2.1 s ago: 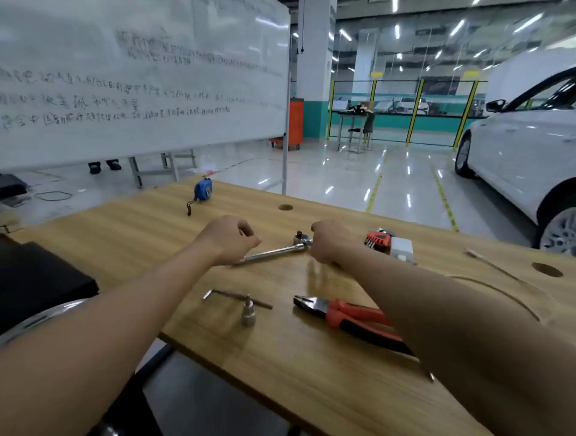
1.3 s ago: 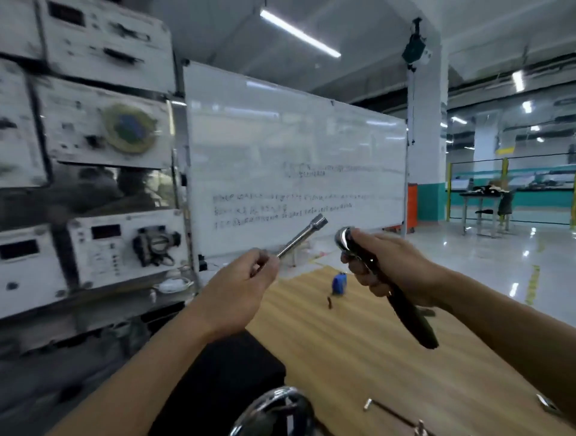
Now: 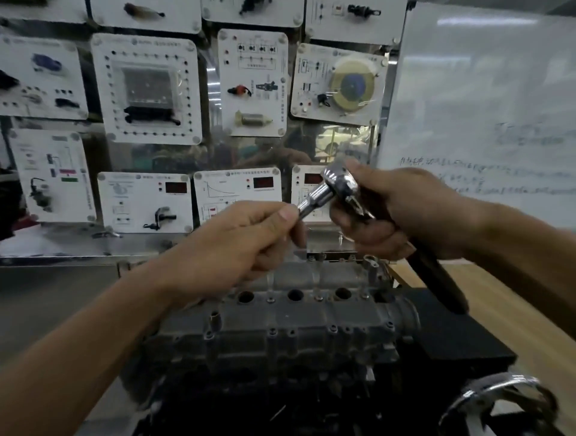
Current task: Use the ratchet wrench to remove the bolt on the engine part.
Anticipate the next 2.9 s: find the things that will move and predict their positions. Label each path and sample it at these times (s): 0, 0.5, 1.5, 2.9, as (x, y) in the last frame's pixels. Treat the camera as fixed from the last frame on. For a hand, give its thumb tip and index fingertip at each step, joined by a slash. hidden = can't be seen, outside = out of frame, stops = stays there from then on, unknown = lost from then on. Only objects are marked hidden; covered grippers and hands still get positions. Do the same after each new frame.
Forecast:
ratchet wrench with black handle: (400, 238) (383, 207) (285, 187) (351, 194)
chrome socket extension bar: (304, 208) (301, 202) (272, 253) (274, 252)
left hand: (299, 202)/(305, 248) (303, 197)/(305, 214) (269, 175)/(280, 210) (280, 179)/(299, 196)
right hand: (340, 157)/(344, 230) (298, 188)/(314, 199) (262, 191)/(283, 195) (261, 194)/(281, 201)

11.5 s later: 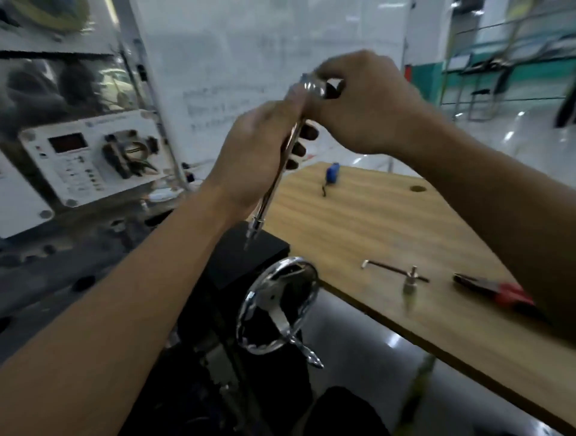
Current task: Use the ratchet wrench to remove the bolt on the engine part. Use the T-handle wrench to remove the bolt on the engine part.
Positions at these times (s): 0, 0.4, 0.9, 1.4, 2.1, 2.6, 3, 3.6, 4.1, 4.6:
ratchet wrench with black handle: (329, 90) outside (571, 289) hidden hidden hidden hidden hidden hidden hidden
chrome socket extension bar: (279, 171) (442, 236) (455, 251) (415, 257) stops
L-shaped hex key wrench: (393, 269) (393, 269) (398, 272) (374, 255) (117, 273) (132, 287) (133, 290) (140, 289) (121, 257) (60, 273)
left hand: (299, 90)/(319, 122) (390, 254)/(389, 242) (375, 265)/(374, 266) (347, 265)/(344, 259) (121, 274)/(139, 266) (137, 278)/(155, 272) (145, 281)/(157, 282) (151, 273)/(158, 277) (151, 262)/(142, 283) (140, 265)/(127, 292)
right hand: (294, 92)/(314, 114) (500, 212)/(512, 229) (522, 251)/(530, 259) (362, 202)/(373, 204) (124, 270)/(158, 287) (140, 294)/(157, 314) (141, 300)/(160, 316) (135, 302)/(179, 310) (89, 209)/(86, 203) (30, 275)/(38, 278)

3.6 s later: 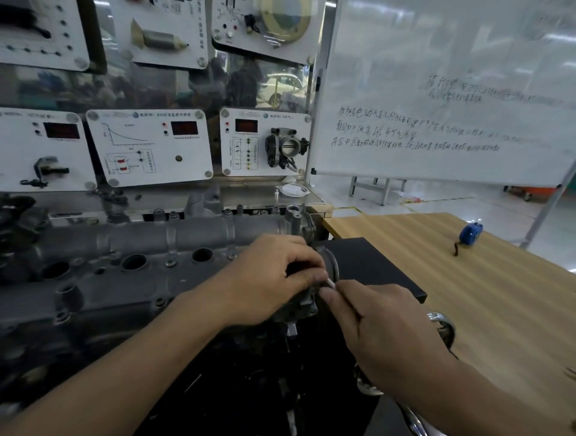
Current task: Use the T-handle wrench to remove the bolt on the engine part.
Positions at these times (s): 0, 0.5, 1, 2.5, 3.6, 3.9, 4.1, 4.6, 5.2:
L-shaped hex key wrench: (330, 284) (305, 244) (262, 238) (255, 291) (265, 292) (267, 293) (267, 276) (264, 276) (253, 258)
left hand: (328, 270)/(329, 276) (326, 259)/(309, 273) (319, 258)/(298, 276) (244, 280)/(259, 267) (247, 292)/(257, 276) (245, 285)/(254, 271) (245, 279)/(251, 269) (243, 270)/(257, 268) (249, 276)/(265, 258)
right hand: (324, 294)/(339, 316) (285, 192)/(274, 184) (225, 226)/(229, 231) (255, 298)/(267, 338) (231, 330)/(234, 326) (280, 294)/(290, 291) (285, 275)/(290, 276) (284, 274)/(262, 264) (251, 242)/(238, 243)

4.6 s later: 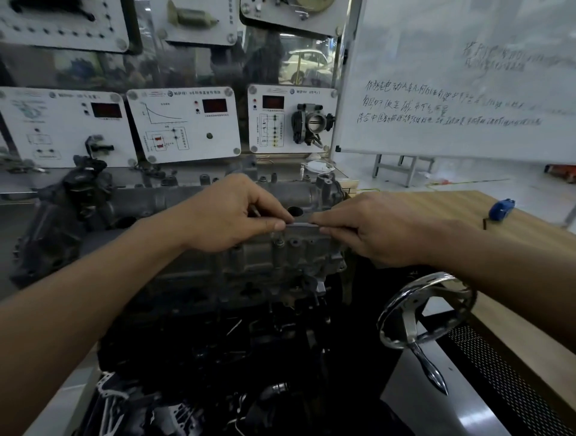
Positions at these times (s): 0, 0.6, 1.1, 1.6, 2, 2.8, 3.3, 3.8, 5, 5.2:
L-shaped hex key wrench: (304, 224) (293, 211) (271, 202) (266, 184) (240, 244) (234, 263) (227, 245) (240, 239) (153, 224) (170, 226)
left hand: (283, 223)/(295, 221) (289, 227)/(303, 211) (284, 227)/(292, 216) (224, 197)/(244, 180) (209, 228)/(231, 224) (212, 236)/(230, 228) (223, 250)/(230, 241) (246, 236)/(236, 242) (121, 205)/(128, 192) (151, 235)/(163, 213)
right hand: (320, 226)/(299, 219) (288, 202)/(276, 203) (273, 195)/(267, 192) (271, 188)/(269, 187) (236, 254)/(255, 273) (231, 290)/(242, 299) (221, 254)/(244, 267) (238, 245)/(250, 246) (185, 224)/(154, 218) (181, 225)/(179, 226)

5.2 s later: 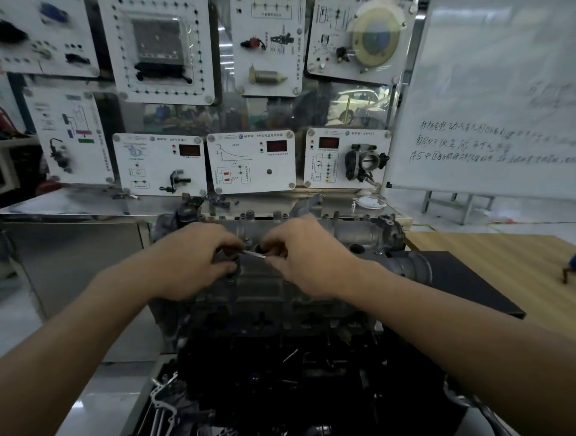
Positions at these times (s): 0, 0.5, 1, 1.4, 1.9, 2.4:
L-shaped hex key wrench: (255, 254) (257, 248) (253, 180) (226, 256) (234, 250) (230, 259)
left hand: (239, 261)/(248, 243) (234, 237)/(250, 238) (222, 176)/(239, 168) (220, 240)/(229, 241) (230, 257)/(244, 253) (226, 260)/(238, 254)
right hand: (265, 255)/(263, 255) (271, 253)/(286, 266) (272, 182)/(275, 202) (237, 250)/(212, 246) (232, 253)/(258, 253) (223, 264)/(250, 279)

